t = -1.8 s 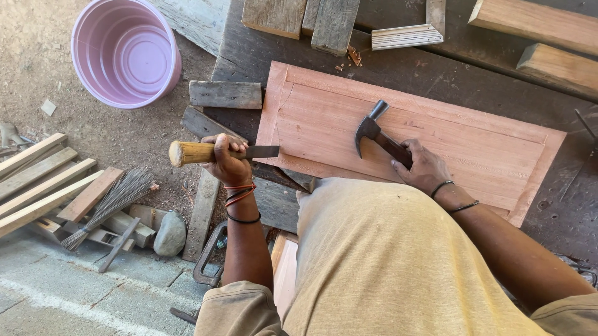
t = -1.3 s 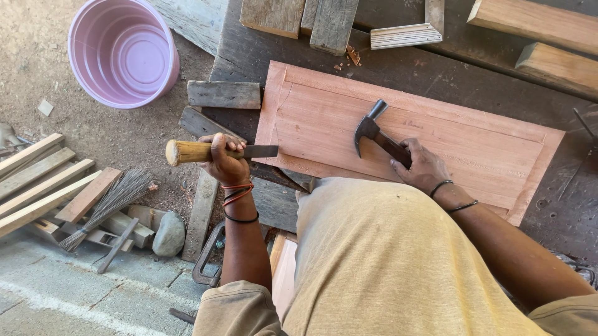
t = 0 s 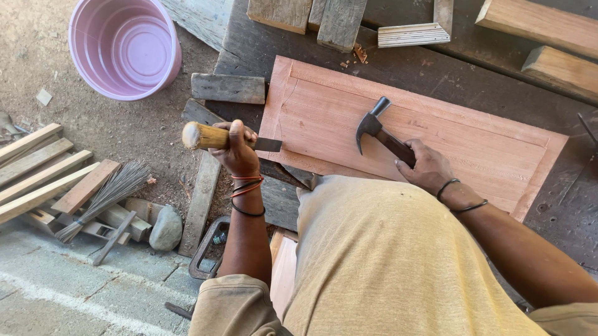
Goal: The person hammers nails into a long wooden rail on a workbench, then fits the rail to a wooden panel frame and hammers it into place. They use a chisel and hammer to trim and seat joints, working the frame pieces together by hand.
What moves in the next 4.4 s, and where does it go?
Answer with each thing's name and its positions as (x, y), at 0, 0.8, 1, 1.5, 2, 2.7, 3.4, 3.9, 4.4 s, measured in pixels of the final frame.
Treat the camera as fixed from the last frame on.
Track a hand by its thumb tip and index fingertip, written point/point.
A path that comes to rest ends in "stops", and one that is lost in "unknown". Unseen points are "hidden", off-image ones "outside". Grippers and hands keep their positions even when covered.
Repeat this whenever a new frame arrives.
claw hammer with dark wooden handle: (392, 144) (195, 173) (156, 173) (179, 179) (135, 186) (181, 203) (266, 158) (441, 171) (489, 174)
wide chisel with pale wooden handle: (230, 140) (221, 143) (224, 144) (231, 147) (230, 146) (229, 145) (187, 147) (303, 160) (463, 103)
left hand: (237, 122)/(236, 130) (241, 143)/(231, 134) (250, 142)/(245, 137) (244, 146)/(245, 148) (251, 143)/(245, 140) (258, 142)/(244, 139) (195, 124)/(193, 129) (324, 159)/(322, 138) (477, 115)/(497, 109)
right hand: (396, 164)/(406, 148) (261, 172)/(217, 141) (239, 177)/(185, 147) (262, 170)/(217, 153) (220, 198)/(155, 167) (281, 178)/(238, 149) (351, 141)/(353, 109) (447, 178)/(453, 160) (542, 198)/(564, 187)

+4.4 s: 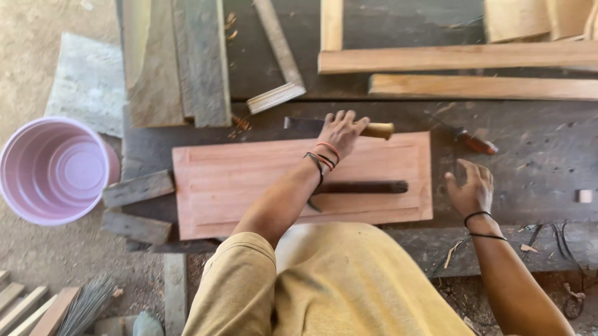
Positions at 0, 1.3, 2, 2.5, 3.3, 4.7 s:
claw hammer with dark wooden handle: (350, 188) (350, 188) (356, 175) (339, 174) stops
wide chisel with pale wooden handle: (341, 126) (345, 109) stops
narrow chisel with red-brown handle: (463, 136) (323, 217) (85, 239) (103, 194) (106, 193) (104, 198)
left hand: (354, 131)/(366, 121) (326, 214)/(316, 184) (95, 211)/(110, 213) (122, 166)/(131, 174) (123, 168)/(133, 178) (119, 177)/(131, 186)
right hand: (445, 174)/(456, 159) (327, 225)/(326, 196) (373, 183)/(377, 165) (353, 183)/(354, 167) (357, 183)/(359, 170) (356, 183)/(360, 171)

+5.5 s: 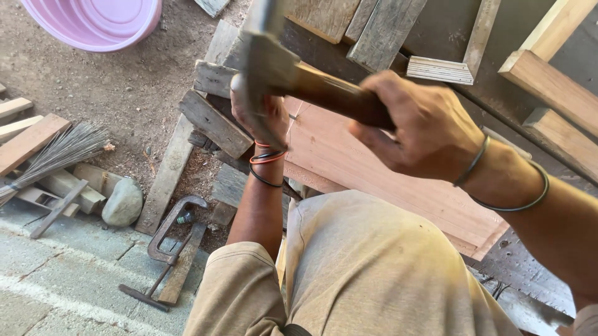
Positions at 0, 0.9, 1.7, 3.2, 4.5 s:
claw hammer with dark wooden handle: (341, 96) (301, 105) (320, 79) (319, 82) (273, 98)
narrow chisel with red-brown handle: (262, 99) (260, 102) (248, 98) stops
left hand: (258, 77)/(258, 85) (275, 86)/(270, 91) (251, 75)/(250, 82) (248, 72)/(247, 81) (252, 76)/(249, 83)
right hand: (354, 127)/(368, 98) (308, 126)/(331, 95) (329, 114)/(354, 80) (328, 116)/(355, 86) (285, 125)/(307, 85)

